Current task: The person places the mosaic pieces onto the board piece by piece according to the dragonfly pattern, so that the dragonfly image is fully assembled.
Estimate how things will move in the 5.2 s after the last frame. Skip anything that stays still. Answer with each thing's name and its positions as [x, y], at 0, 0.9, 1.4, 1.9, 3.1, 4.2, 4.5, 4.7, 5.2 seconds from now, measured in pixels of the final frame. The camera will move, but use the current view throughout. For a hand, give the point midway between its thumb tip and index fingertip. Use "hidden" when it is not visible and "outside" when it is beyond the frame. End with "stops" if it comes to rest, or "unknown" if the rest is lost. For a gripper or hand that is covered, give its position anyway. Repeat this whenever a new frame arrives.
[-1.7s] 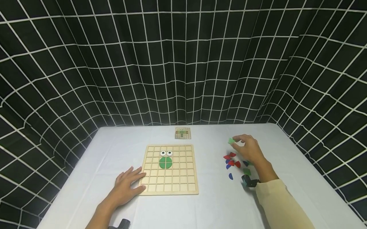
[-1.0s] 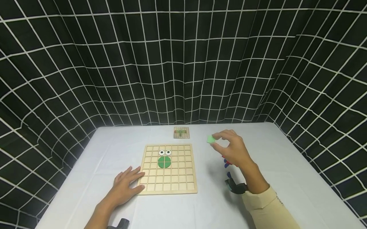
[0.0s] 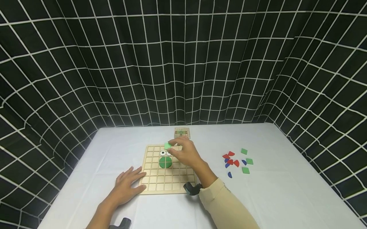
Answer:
green square tile: [167, 146] [155, 155] [155, 158] stops
right hand: [171, 146] [159, 155] [158, 158] [160, 151] [200, 139] [245, 138] [246, 141] [248, 145] [249, 152]

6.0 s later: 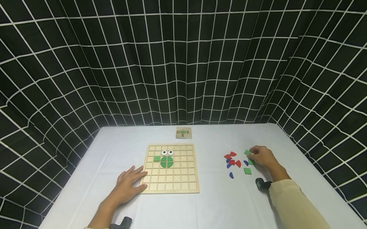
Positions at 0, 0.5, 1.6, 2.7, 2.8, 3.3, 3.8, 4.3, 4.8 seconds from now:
green square tile: [248, 153] [247, 148] [211, 146] [166, 155] [165, 155] [159, 159] [155, 163] stops
right hand: [253, 154] [252, 148] [216, 148] [170, 156] [168, 156] [160, 160] [159, 164] [159, 164] [168, 152]

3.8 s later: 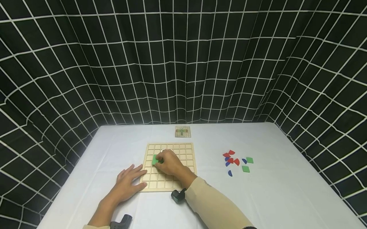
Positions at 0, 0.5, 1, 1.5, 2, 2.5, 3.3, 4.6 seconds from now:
red quarter-circle tile: [226, 155] [226, 155] [226, 155] [226, 155] [226, 155] [226, 155] [226, 155] [218, 154]
right hand: [158, 162] [159, 162] [168, 150] [193, 143] [218, 140] [228, 146] [230, 153] [225, 155]

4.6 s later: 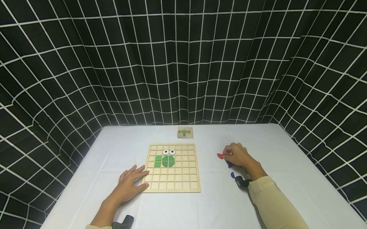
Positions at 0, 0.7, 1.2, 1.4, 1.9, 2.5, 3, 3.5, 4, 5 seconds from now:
red quarter-circle tile: [221, 156] [219, 154] [213, 146] [207, 146] [189, 145] [167, 147] [157, 152] [152, 156] stops
right hand: [227, 156] [222, 155] [217, 148] [212, 147] [194, 146] [171, 147] [161, 152] [156, 156] [156, 158] [158, 146]

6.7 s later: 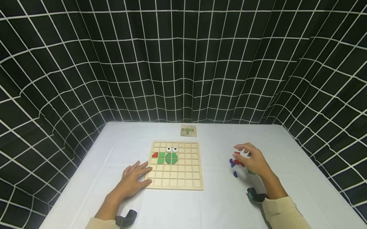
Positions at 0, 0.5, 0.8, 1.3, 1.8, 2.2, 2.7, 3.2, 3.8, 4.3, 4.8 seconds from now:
red quarter-circle tile: [236, 162] [236, 162] [236, 162] [238, 161] [236, 152] [224, 150] [199, 149] [174, 153] [159, 154] [155, 157] [154, 160]
right hand: [237, 151] [242, 160] [242, 163] [243, 162] [242, 154] [230, 152] [205, 151] [180, 154] [164, 155] [159, 159] [159, 162]

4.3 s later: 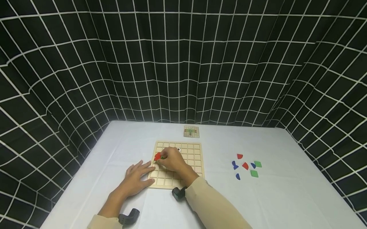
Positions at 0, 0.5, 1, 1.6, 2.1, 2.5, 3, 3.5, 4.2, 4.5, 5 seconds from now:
green square tile: [254, 173] [254, 173] [254, 173] [254, 173] [254, 173] [254, 173] [254, 173] [254, 173] [255, 173] [254, 167] [242, 156]
right hand: [162, 159] [162, 162] [163, 154] [177, 144] [206, 150] [229, 156] [251, 163] [260, 175] [262, 175] [259, 169] [249, 159]

